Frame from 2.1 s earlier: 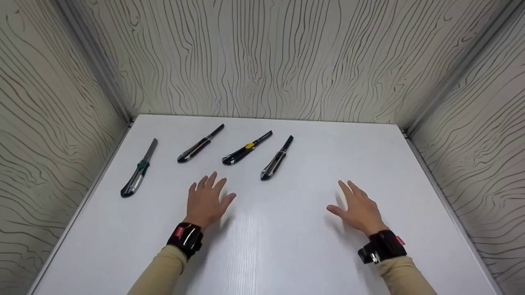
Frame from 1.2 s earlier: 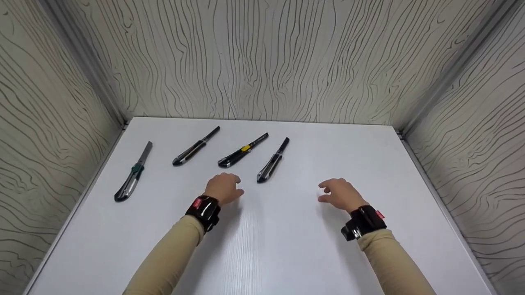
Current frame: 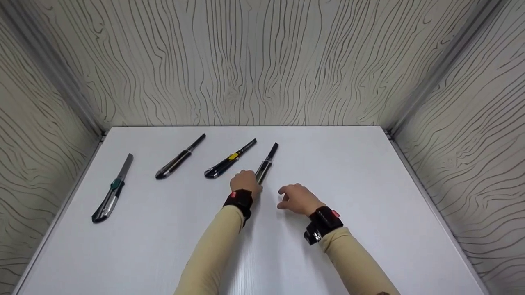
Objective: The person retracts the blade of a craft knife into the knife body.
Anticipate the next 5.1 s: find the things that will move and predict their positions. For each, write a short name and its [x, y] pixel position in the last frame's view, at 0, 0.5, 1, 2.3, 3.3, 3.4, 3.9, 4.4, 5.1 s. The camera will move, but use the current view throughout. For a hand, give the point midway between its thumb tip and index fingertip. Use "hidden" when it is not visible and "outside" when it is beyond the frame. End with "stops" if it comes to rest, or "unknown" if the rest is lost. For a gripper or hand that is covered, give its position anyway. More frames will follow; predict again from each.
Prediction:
black and silver craft knife: [263, 169] [264, 171] [265, 173] [278, 187] [279, 191] [279, 192] stops
left hand: [263, 192] [262, 194] [264, 197] [278, 212] [283, 218] [284, 219] [285, 225] stops
right hand: [284, 207] [285, 209] [286, 204] [287, 187] [284, 186] [283, 186] [280, 187] stops

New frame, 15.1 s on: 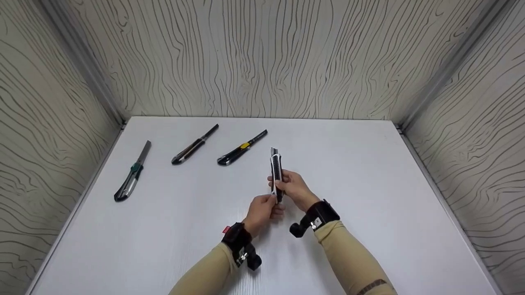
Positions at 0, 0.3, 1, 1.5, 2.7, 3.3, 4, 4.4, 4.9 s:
black and silver craft knife: [276, 175] [277, 176] [277, 174] [278, 176] [298, 182] [316, 181] [335, 184] [339, 186] [339, 187]
left hand: [285, 205] [285, 205] [285, 205] [285, 205] [307, 212] [323, 211] [327, 213] [318, 211] [312, 212]
right hand: [280, 185] [280, 185] [280, 185] [282, 188] [304, 192] [322, 192] [343, 194] [347, 195] [347, 196]

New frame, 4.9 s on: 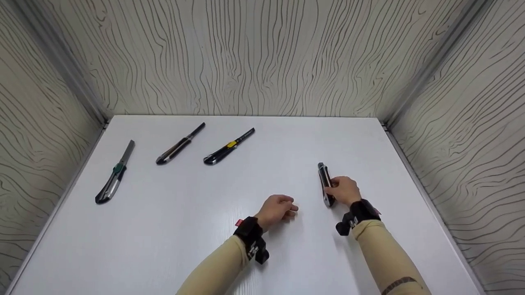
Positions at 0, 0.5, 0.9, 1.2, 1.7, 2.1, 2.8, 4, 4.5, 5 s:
black craft knife with yellow slider: [227, 147] [227, 147] [227, 147] [227, 147] [227, 147] [227, 147] [227, 147] [244, 150] [264, 164] [269, 170]
left hand: [299, 210] [294, 209] [284, 205] [266, 197] [230, 183] [212, 171] [219, 169] [236, 174] [258, 190] [266, 199]
right hand: [333, 193] [336, 193] [338, 188] [317, 184] [273, 187] [259, 186] [256, 183] [263, 179] [272, 174] [275, 175]

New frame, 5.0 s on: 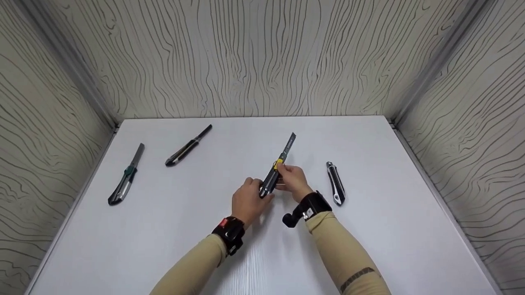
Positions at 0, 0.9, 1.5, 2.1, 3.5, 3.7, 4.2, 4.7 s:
left hand: [274, 198] [282, 205] [284, 211] [286, 212] [284, 213] stops

